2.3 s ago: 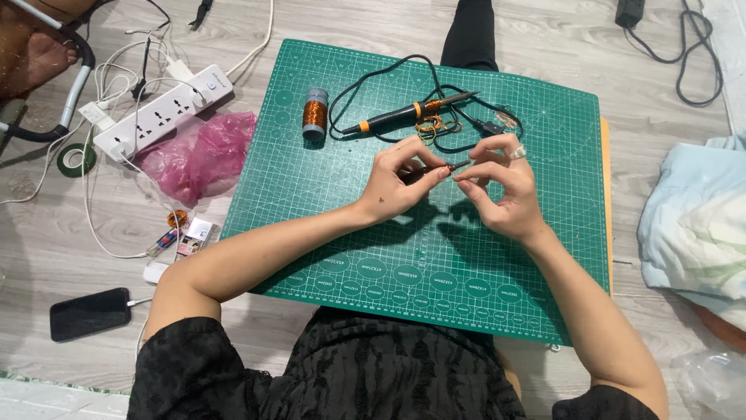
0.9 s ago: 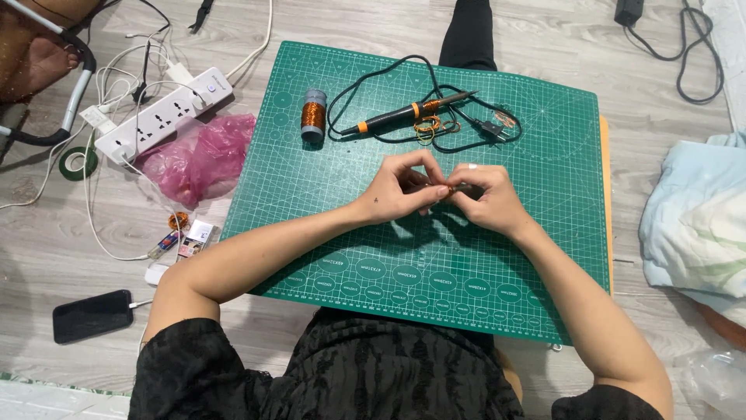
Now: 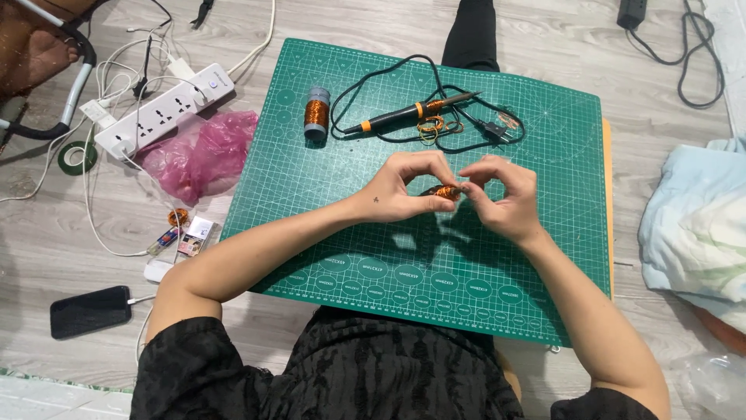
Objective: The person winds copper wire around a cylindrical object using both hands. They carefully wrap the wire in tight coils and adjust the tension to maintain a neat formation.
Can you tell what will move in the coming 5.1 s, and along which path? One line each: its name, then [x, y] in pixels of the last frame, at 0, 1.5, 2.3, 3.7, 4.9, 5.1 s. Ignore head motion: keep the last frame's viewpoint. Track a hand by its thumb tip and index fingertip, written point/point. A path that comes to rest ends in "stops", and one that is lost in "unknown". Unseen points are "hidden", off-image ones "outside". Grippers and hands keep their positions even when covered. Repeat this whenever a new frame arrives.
left hand: [455, 207]/[459, 187] [442, 162]/[459, 170] [451, 186]/[452, 173] [451, 182]/[449, 161] [447, 179]/[467, 165] [444, 178]/[466, 167]
right hand: [459, 180]/[460, 171] [450, 178]/[446, 162] [448, 185]/[443, 167] [455, 181]/[449, 179] [458, 176]/[457, 160] [456, 176]/[456, 158]

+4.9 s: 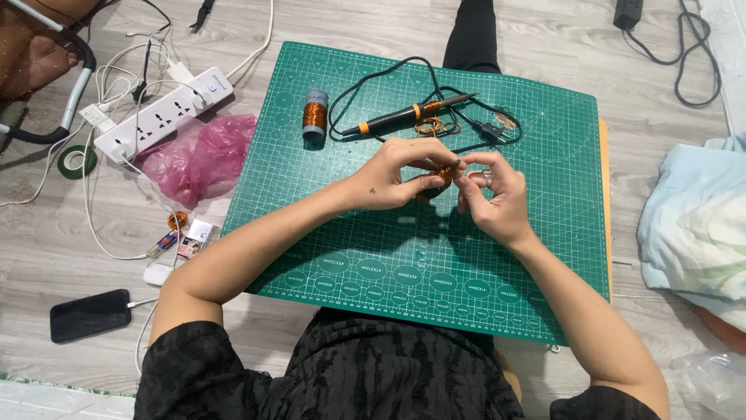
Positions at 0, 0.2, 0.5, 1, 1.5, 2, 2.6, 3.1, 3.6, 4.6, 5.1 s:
dark cylindrical rotor with copper windings: [437, 182] [437, 183] [439, 182] [442, 178] [438, 177] [437, 176] [438, 176] [437, 175] [437, 176] [425, 192] [425, 192]
left hand: [447, 178]/[466, 164] [444, 177]/[465, 166] [441, 175]/[463, 169] [446, 171]/[464, 153] [451, 181]/[455, 163] [446, 167]/[459, 152] [448, 167]/[458, 148] [449, 170]/[457, 150] [453, 174]/[472, 153] [444, 166]/[444, 182] [437, 160]/[439, 171]

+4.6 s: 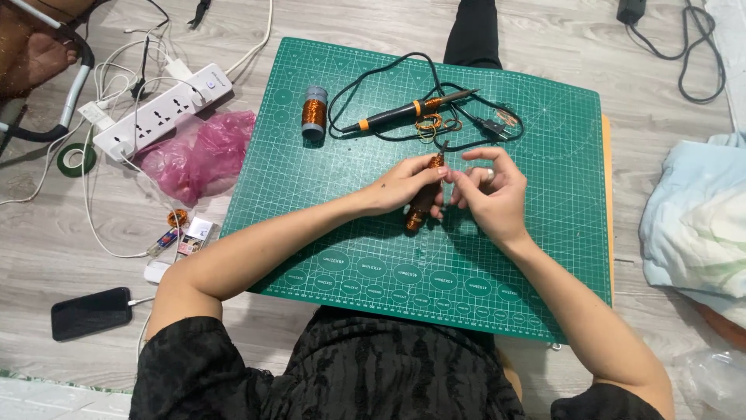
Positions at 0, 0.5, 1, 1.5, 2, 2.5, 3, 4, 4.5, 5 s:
dark cylindrical rotor with copper windings: [425, 194] [425, 193] [416, 177] [407, 168] [403, 165] [400, 159] [404, 163] stops
left hand: [444, 167]/[444, 183] [437, 161]/[439, 172] [414, 146]/[419, 152] [398, 142]/[403, 146] [386, 135]/[394, 142] [383, 129]/[389, 136] [393, 130]/[401, 136] [406, 133]/[415, 140] stops
right hand: [456, 175]/[464, 155] [454, 172]/[465, 152] [426, 205]/[435, 180] [407, 221]/[405, 210] [419, 209]/[423, 206] [438, 191]/[440, 190] [445, 185]/[444, 174] [445, 178]/[466, 181] [449, 181]/[465, 181] [452, 182]/[468, 180]

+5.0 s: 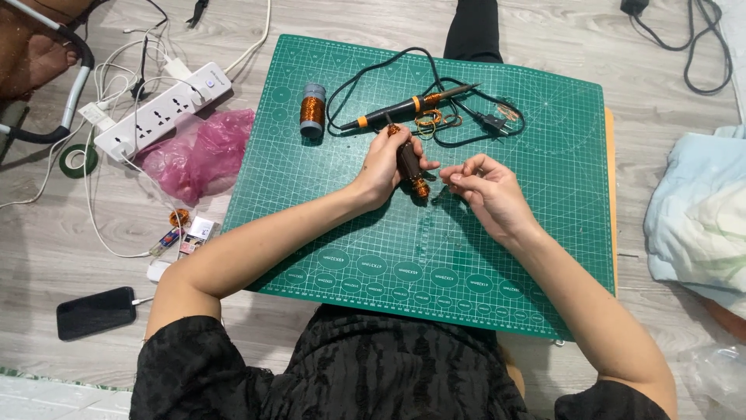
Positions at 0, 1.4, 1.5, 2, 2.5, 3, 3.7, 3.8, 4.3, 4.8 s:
dark cylindrical rotor with copper windings: [407, 161] [405, 159] [405, 158] [394, 147] [394, 145] [399, 151] [392, 141] [389, 140] [384, 141] [390, 146]
left hand: [402, 127]/[409, 133] [397, 128]/[405, 131] [395, 127]/[403, 131] [378, 118]/[387, 123] [381, 111]/[389, 121] [396, 114]/[401, 124] [378, 108]/[390, 112] [373, 107]/[384, 113] [370, 107]/[379, 118] [383, 107]/[392, 120]
right hand: [452, 177]/[468, 176] [421, 202]/[428, 205] [421, 200]/[427, 204] [413, 206]/[412, 203] [443, 181]/[447, 179] [477, 154]/[480, 153] [433, 203]/[437, 197] [422, 215]/[423, 208] [432, 199]/[437, 193] [464, 172]/[474, 178]

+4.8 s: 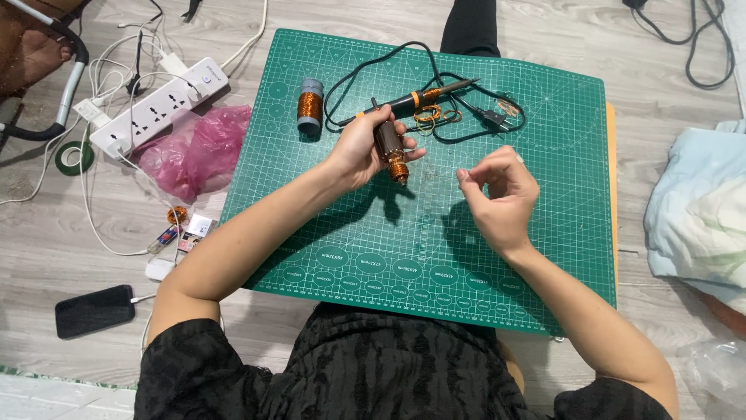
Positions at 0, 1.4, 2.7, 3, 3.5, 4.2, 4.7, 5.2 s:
dark cylindrical rotor with copper windings: [388, 142] [380, 130] [371, 124] [368, 124] [370, 127] [385, 138] [360, 119] [364, 122]
left hand: [381, 103]/[390, 116] [361, 95]/[372, 106] [351, 90]/[361, 100] [344, 92]/[357, 102] [353, 94]/[364, 105] [382, 98]/[392, 110] [334, 86]/[346, 96] [340, 90]/[352, 100]
right hand: [463, 169]/[473, 175] [438, 193]/[448, 199] [469, 175]/[468, 179] [435, 211]/[435, 215] [465, 187]/[463, 186] [488, 193]/[478, 207] [419, 229]/[414, 242] [458, 181]/[477, 155]

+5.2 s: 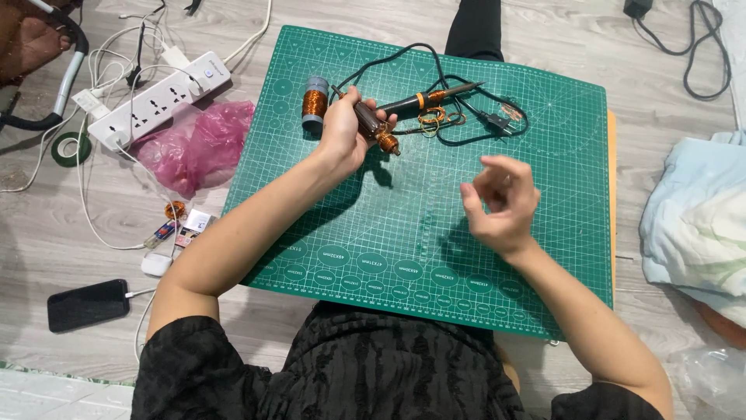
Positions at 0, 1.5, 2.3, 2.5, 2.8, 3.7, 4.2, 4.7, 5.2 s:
dark cylindrical rotor with copper windings: [368, 120] [390, 148] [391, 156] [390, 155] [392, 158] [413, 143] [421, 172] stops
left hand: [345, 87]/[357, 97] [389, 107]/[397, 116] [404, 118]/[409, 126] [405, 120]/[410, 127] [409, 125]/[413, 133] [428, 139]/[430, 143] [445, 174]/[444, 171] [450, 181]/[453, 168] [448, 181]/[450, 168]
right hand: [463, 181]/[483, 156] [454, 194]/[456, 203] [500, 133]/[495, 143] [492, 140]/[490, 148] [517, 130]/[502, 143] [447, 174]/[447, 162] [469, 165]/[455, 164] [473, 159]/[466, 157] [474, 156]/[475, 147]

